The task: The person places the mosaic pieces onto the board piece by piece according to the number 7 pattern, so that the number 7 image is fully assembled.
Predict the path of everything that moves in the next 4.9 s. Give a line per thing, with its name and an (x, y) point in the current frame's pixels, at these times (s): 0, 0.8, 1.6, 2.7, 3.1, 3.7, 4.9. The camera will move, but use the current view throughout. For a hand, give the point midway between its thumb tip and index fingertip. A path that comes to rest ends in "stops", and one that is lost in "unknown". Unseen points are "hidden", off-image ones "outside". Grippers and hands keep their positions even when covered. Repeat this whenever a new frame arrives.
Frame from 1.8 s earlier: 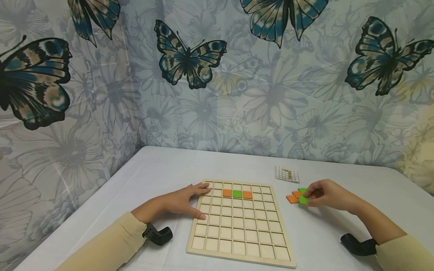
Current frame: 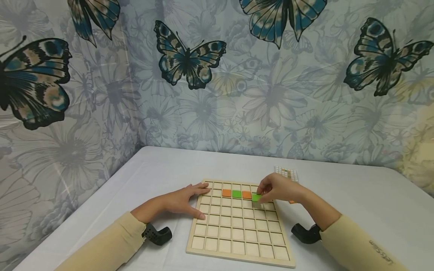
green square tile: (257, 198) (248, 200) stops
right hand: (264, 201) (256, 202) (255, 205) (285, 193) (297, 192) (301, 195) (303, 198)

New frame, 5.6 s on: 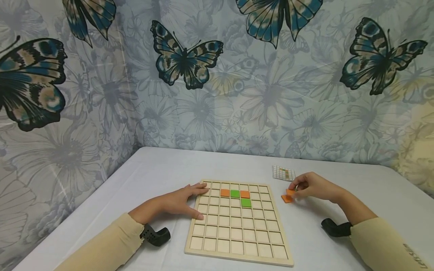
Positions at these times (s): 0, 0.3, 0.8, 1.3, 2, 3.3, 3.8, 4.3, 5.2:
orange square tile: (290, 193) (284, 192) (275, 192) (264, 196) (252, 202) (246, 211) stops
right hand: (297, 195) (292, 194) (282, 194) (270, 198) (258, 205) (252, 214) (255, 210) (275, 195) (310, 184)

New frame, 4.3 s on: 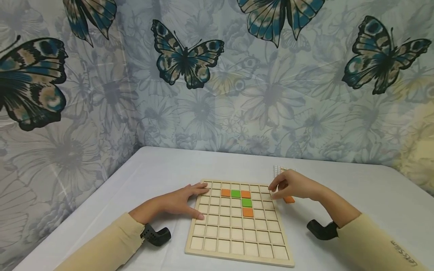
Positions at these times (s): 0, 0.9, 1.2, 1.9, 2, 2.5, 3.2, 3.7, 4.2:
right hand: (276, 196) (311, 185) (314, 188) (311, 194) (310, 194) (310, 195) (310, 195) (310, 193) (305, 191)

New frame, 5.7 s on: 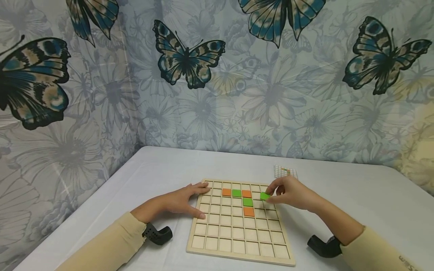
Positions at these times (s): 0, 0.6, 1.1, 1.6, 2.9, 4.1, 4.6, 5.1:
green square tile: (265, 196) (255, 208) (251, 217) (249, 221) stops
right hand: (272, 200) (262, 212) (257, 221) (257, 223) (270, 208) (295, 199) stops

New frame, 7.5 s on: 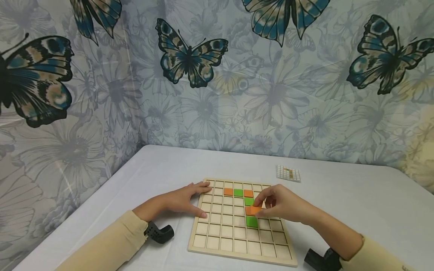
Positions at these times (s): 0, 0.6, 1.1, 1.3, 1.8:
orange square tile: (256, 210) (253, 224) (253, 228) (253, 230) hidden
right hand: (262, 213) (258, 228) (258, 232) (258, 233) unknown

